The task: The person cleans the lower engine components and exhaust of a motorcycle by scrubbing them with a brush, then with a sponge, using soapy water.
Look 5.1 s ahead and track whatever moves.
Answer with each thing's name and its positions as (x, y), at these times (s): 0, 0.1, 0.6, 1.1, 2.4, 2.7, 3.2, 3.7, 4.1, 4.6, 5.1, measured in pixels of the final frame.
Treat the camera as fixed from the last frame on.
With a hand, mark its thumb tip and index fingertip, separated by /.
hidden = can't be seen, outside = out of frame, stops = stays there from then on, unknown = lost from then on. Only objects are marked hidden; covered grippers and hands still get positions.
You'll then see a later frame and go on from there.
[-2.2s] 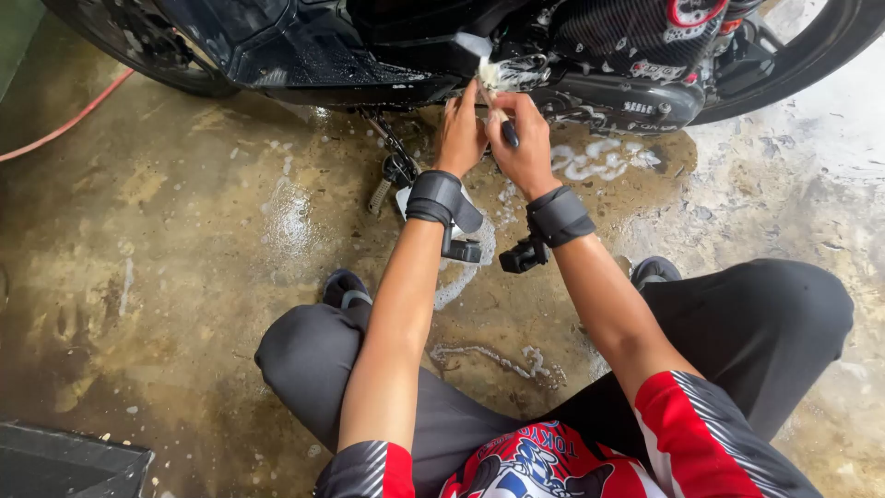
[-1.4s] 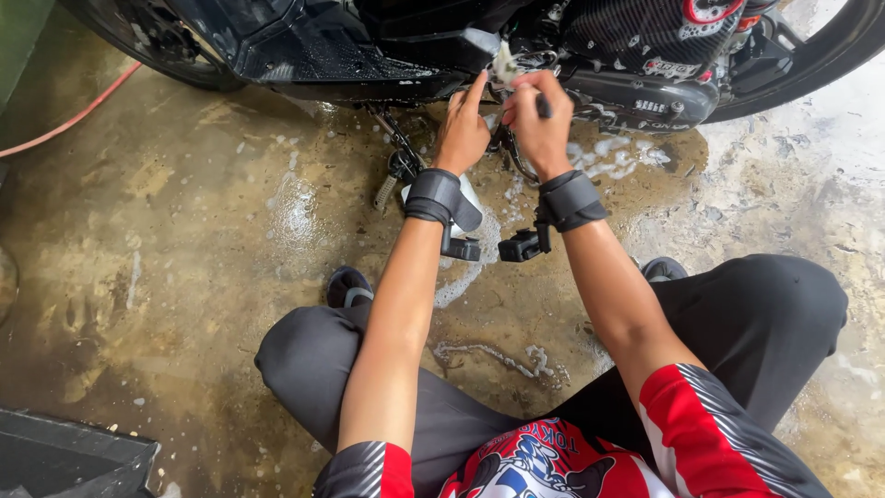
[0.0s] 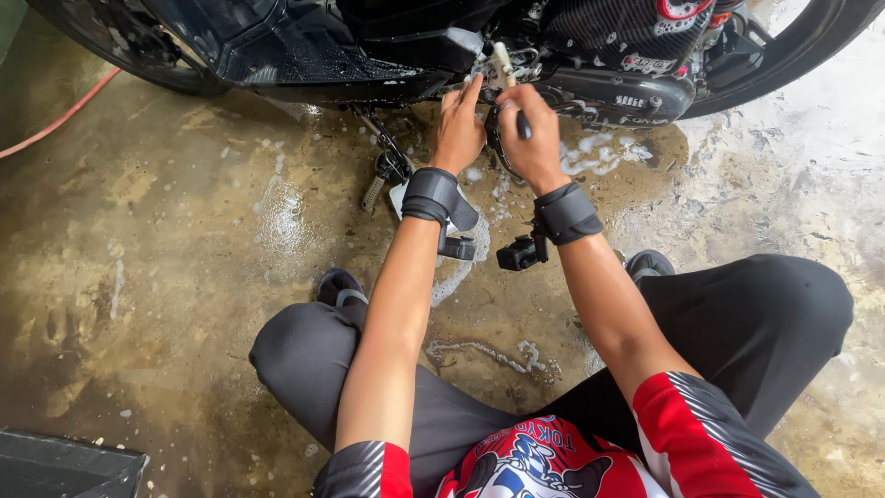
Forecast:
cleaning brush with black handle: (510, 89) (533, 81) (539, 100) (532, 104) (620, 106) (583, 110) (571, 109) (561, 105) (554, 100) (569, 99) (531, 100)
left hand: (473, 118)/(476, 73) (473, 116)/(478, 70) (478, 119)/(492, 72) (476, 125)/(493, 72) (524, 141)/(545, 95) (529, 153)/(555, 104) (528, 141)/(543, 92) (522, 137)/(537, 88) (526, 133)/(536, 92) (503, 145)/(517, 101) (499, 144)/(514, 114)
right hand: (508, 100)/(505, 97) (529, 91)/(527, 89) (537, 117)/(535, 112) (523, 128)/(523, 121) (613, 103)/(613, 100) (576, 119)/(574, 117) (565, 121)/(561, 120) (555, 120)/(552, 115) (545, 118)/(541, 111) (560, 99)/(557, 91) (525, 113)/(521, 106)

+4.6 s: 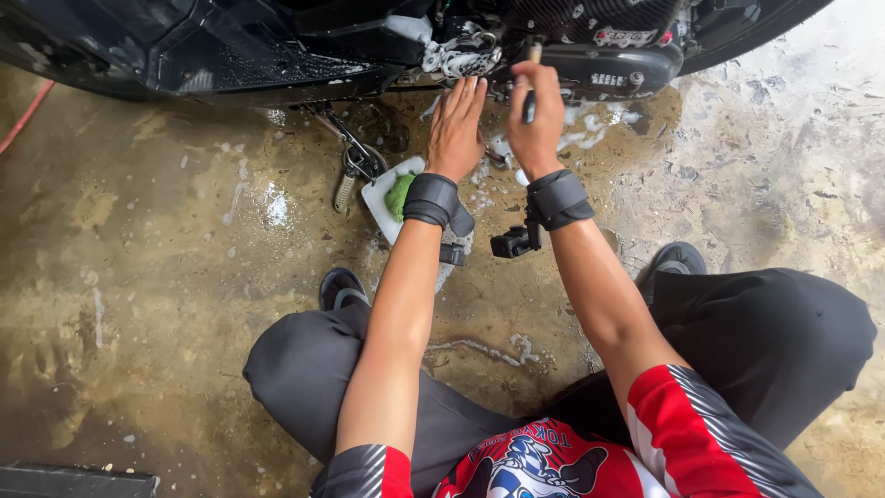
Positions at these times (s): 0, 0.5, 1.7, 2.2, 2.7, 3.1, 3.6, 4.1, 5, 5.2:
cleaning brush with black handle: (532, 76) (492, 82) (613, 83) (587, 75) (640, 74) (664, 71) (639, 71) (520, 84) (524, 94) (536, 93)
left hand: (472, 127)/(481, 78) (468, 126)/(480, 92) (525, 113)/(538, 67) (520, 116)/(538, 68) (519, 116)/(532, 75) (543, 115)/(563, 66) (541, 115)/(557, 76) (514, 103)/(514, 75) (472, 119)/(478, 78) (471, 116)/(476, 83)
right hand: (523, 77)/(519, 68) (487, 97)/(481, 89) (605, 81)/(600, 72) (579, 81)/(576, 75) (635, 62)/(638, 64) (669, 66)/(672, 76) (642, 69)/(642, 71) (518, 92)/(525, 85) (530, 93)/(539, 99) (538, 92)/(546, 99)

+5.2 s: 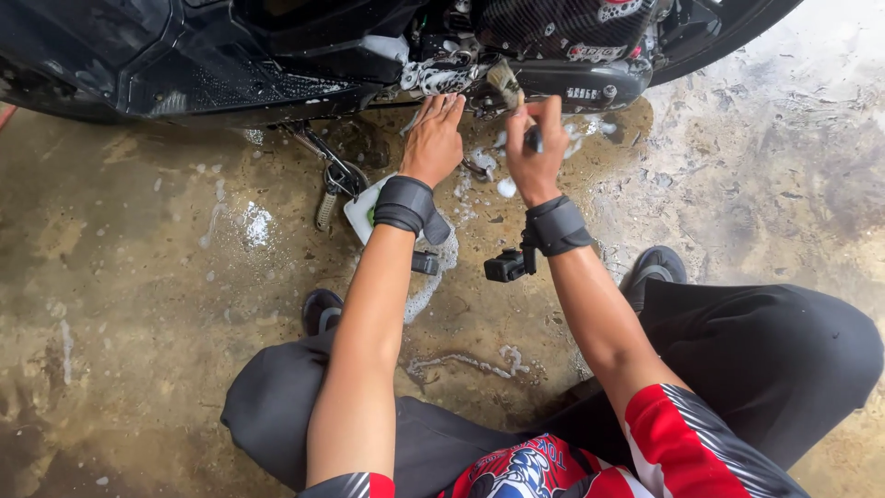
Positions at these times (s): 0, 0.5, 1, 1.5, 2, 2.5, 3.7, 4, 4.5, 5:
cleaning brush with black handle: (517, 105) (491, 121) (479, 124) (498, 112) (489, 116) (499, 101) (503, 108) (493, 115) (510, 105) (488, 119)
left hand: (454, 128)/(458, 95) (450, 127)/(454, 101) (443, 134)/(444, 102) (438, 126)/(437, 93) (439, 120)/(444, 93) (442, 125)/(447, 92) (443, 138)/(448, 100) stops
right hand: (520, 105)/(527, 112) (490, 126)/(487, 124) (481, 123)/(489, 122) (487, 118)/(493, 118) (480, 120)/(486, 120) (505, 101)/(507, 103) (496, 113)/(496, 115) (487, 116)/(493, 117) (499, 108)/(502, 108) (484, 116)/(490, 117)

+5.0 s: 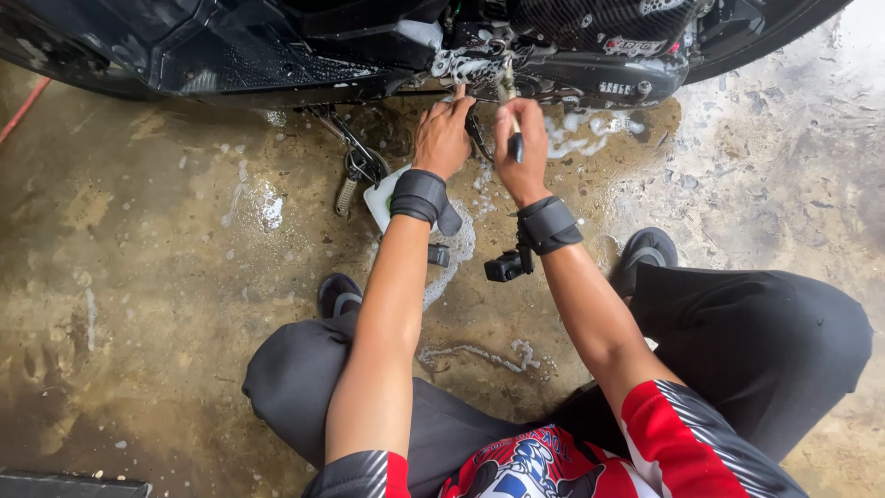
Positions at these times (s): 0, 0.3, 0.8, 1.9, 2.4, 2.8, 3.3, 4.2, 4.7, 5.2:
cleaning brush with black handle: (510, 113) (504, 112) (501, 116) (474, 133) (473, 132) (476, 125) (485, 132) (512, 137) (492, 128) (489, 134)
left hand: (461, 129)/(469, 100) (459, 131)/(469, 102) (451, 140)/(456, 105) (456, 137)/(457, 102) (456, 141)/(455, 103) (454, 144)/(458, 107) (457, 142)/(459, 104) (466, 146)/(469, 109) stops
right hand: (506, 111)/(512, 111) (501, 109)/(507, 108) (485, 112)/(491, 111) (471, 153)/(473, 144) (470, 145)/(472, 138) (468, 133)/(472, 129) (476, 142)/(480, 137) (503, 146)/(504, 140) (489, 142)/(492, 133) (484, 154)/(487, 146)

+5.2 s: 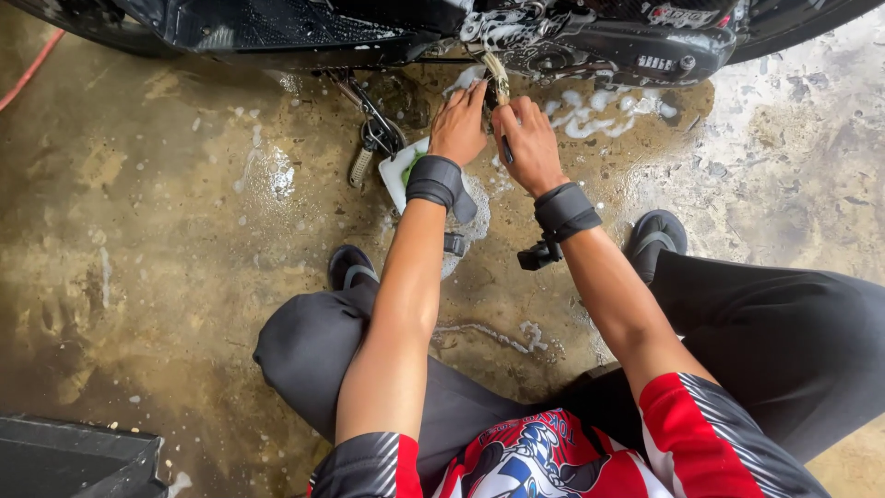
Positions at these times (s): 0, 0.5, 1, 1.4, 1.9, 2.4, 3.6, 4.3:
cleaning brush with black handle: (502, 105) (545, 84) (545, 83) (562, 67) (572, 58) (578, 51) (571, 46) (517, 65)
left hand: (476, 120)/(482, 79) (483, 112)/(490, 69) (487, 100)/(495, 55) (502, 99)/(516, 52) (509, 94)/(521, 51) (506, 99)/(519, 56) (501, 103)/(516, 60) (500, 99)/(512, 59)
right hand: (496, 127)/(499, 118) (527, 97)/(537, 92) (538, 86)/(555, 82) (558, 74)/(569, 67) (566, 56)/(576, 45) (569, 47)/(576, 41) (565, 37)/(573, 34) (506, 74)/(515, 65)

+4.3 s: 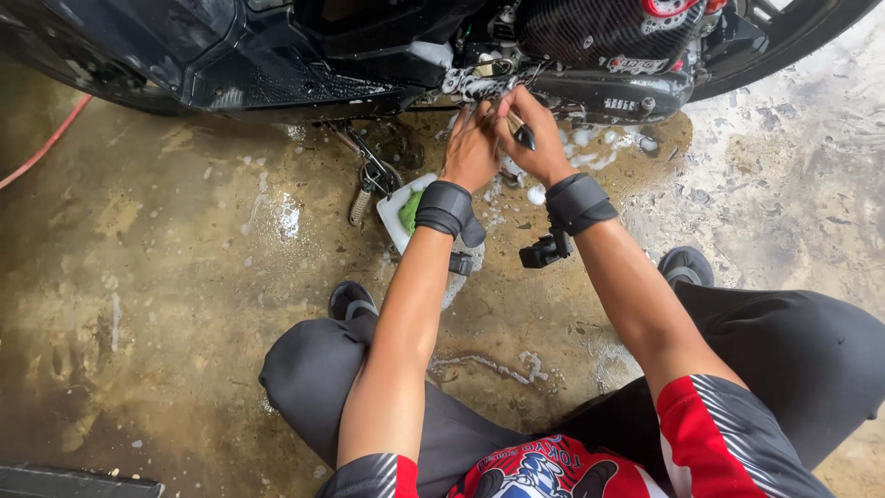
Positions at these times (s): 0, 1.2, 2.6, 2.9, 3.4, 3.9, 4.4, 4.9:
cleaning brush with black handle: (506, 111) (516, 94) (535, 55) (526, 56) (613, 21) outside outside outside
left hand: (493, 141)/(503, 105) (467, 142)/(473, 110) (508, 86)/(490, 53) (508, 84)/(487, 52) (546, 71)/(549, 9) (537, 64)/outside (535, 58)/outside (534, 55)/outside
right hand: (497, 119)/(505, 111) (505, 119)/(507, 110) (528, 67)/(532, 60) (525, 61)/(529, 52) (630, 13)/(636, 5) outside outside outside

